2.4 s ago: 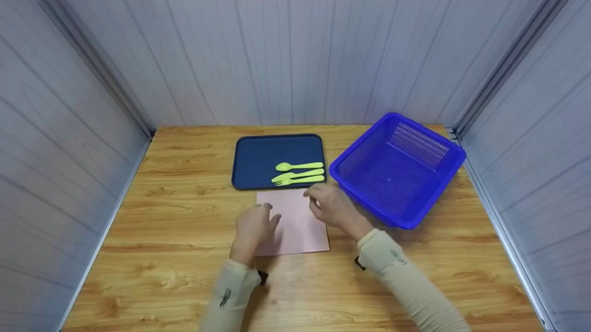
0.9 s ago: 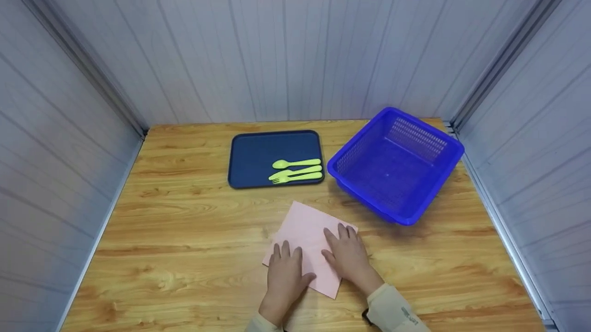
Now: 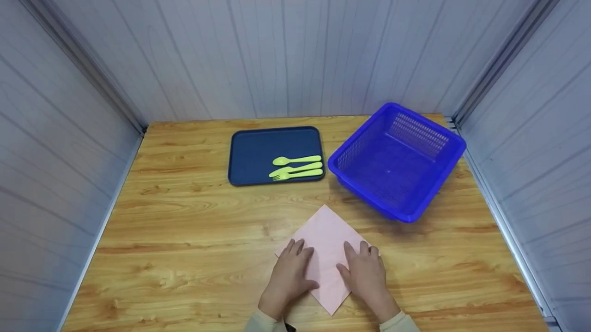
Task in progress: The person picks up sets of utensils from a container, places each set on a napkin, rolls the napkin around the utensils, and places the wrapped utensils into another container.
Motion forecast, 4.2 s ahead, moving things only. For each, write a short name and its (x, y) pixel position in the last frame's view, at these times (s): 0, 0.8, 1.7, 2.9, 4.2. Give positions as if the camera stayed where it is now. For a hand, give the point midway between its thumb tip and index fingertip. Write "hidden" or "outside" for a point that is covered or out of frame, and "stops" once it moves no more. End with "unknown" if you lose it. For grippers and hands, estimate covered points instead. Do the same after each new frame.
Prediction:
yellow plastic fork: (299, 174) (294, 175) (293, 176) (313, 215) (314, 233)
right hand: (339, 251) (299, 178) (297, 174) (313, 219) (307, 238)

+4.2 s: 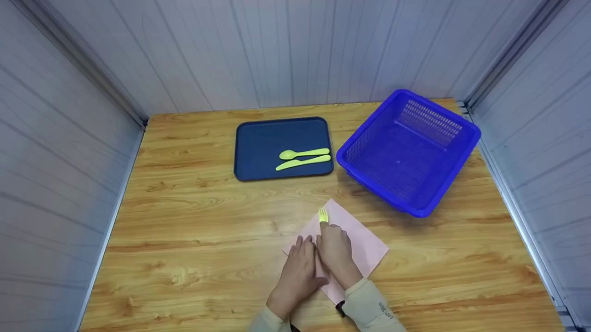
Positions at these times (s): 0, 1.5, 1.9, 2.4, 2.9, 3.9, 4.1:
yellow plastic fork: (324, 228) (323, 244) stops
yellow plastic knife: (304, 162) (304, 162) (303, 163) (301, 161) (302, 163) (337, 235) (335, 235)
right hand: (317, 232) (318, 206) (309, 171) (308, 161) (306, 172) (331, 241) (329, 241)

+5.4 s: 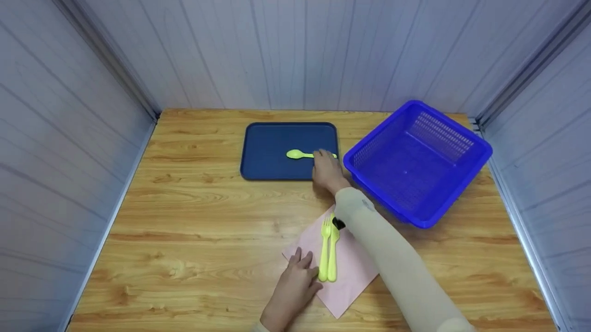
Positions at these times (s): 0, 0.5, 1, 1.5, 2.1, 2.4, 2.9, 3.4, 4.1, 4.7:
yellow plastic spoon: (311, 155) (310, 156) (319, 155) (329, 191) (349, 234) (347, 242) (348, 247) (349, 252) (354, 254) (354, 254)
right hand: (311, 159) (316, 161) (318, 160) (328, 191) (344, 237) (340, 245) (339, 246) (338, 251) (331, 301) (331, 291)

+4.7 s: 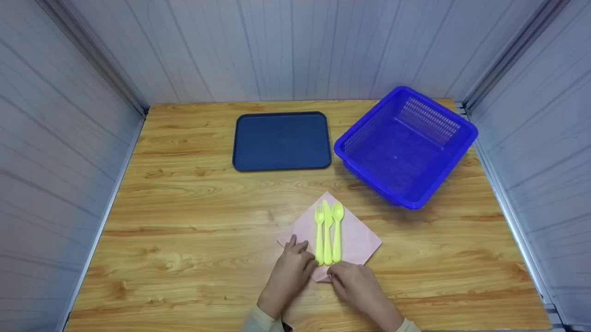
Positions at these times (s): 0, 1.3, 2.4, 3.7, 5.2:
pink paper napkin: (330, 242) (328, 238) (322, 239) (319, 235) (317, 234)
left hand: (313, 259) (336, 266) (333, 263) (333, 269) (316, 254)
right hand: (326, 275) (333, 232) (350, 252) (321, 243) (316, 243)

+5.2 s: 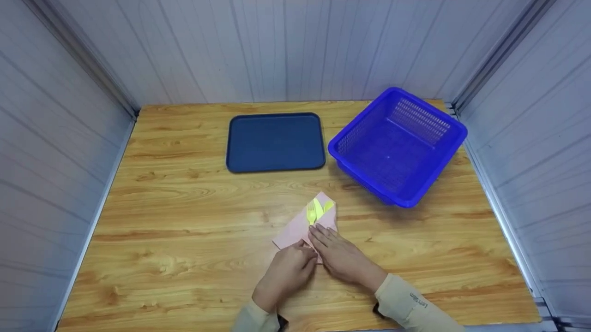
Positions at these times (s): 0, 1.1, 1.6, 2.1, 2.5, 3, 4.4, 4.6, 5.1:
pink paper napkin: (312, 234) (316, 232) (321, 230) stops
yellow plastic fork: (311, 216) (311, 216) (311, 216) (311, 216) (311, 216) (311, 216) (311, 216) (311, 216) (322, 190)
yellow plastic knife: (319, 209) (319, 209) (319, 209) (319, 209) (319, 209) (319, 209) (319, 209) (319, 209) (326, 191)
yellow plastic spoon: (329, 206) (329, 206) (329, 206) (329, 206) (329, 206) (329, 206) (329, 206) (329, 206) (332, 189)
left hand: (312, 254) (292, 230) (309, 228) (312, 227) (319, 229) (326, 234) (322, 239) (320, 236) (316, 235)
right hand: (312, 243) (312, 243) (312, 241) (312, 242) (319, 240) (329, 240) (338, 235) stops

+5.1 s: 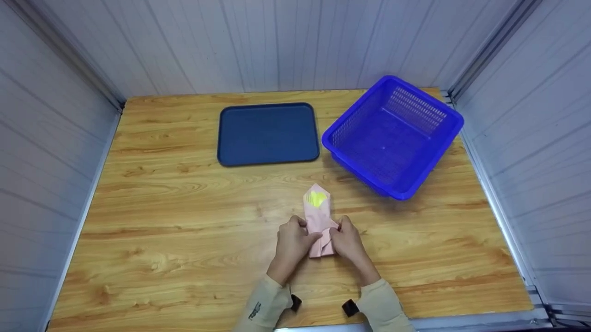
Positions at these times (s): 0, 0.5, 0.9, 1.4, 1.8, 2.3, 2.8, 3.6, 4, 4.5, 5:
pink paper napkin: (319, 221) (313, 219) (311, 217) (311, 215) (312, 214) (310, 210) (320, 206) (378, 145) (374, 147) (369, 153) (369, 152)
yellow plastic fork: (311, 198) (303, 194) (296, 191) (295, 189) (298, 188) (298, 185) (314, 179) hidden hidden hidden hidden
yellow plastic knife: (316, 199) (305, 194) (299, 191) (300, 190) (302, 190) (302, 186) (316, 180) (368, 118) (355, 127) hidden hidden
yellow plastic spoon: (322, 197) (312, 192) (309, 189) (310, 189) (313, 188) (314, 185) (327, 180) (378, 118) (364, 125) (366, 136) (364, 137)
left hand: (311, 228) (310, 225) (311, 223) (312, 222) (315, 220) (313, 219) (322, 214) (371, 140) (368, 148) (366, 158) (367, 158)
right hand: (332, 228) (324, 223) (325, 222) (330, 221) (328, 216) (319, 220) (328, 219) (384, 150) (378, 148) (375, 157) (381, 158)

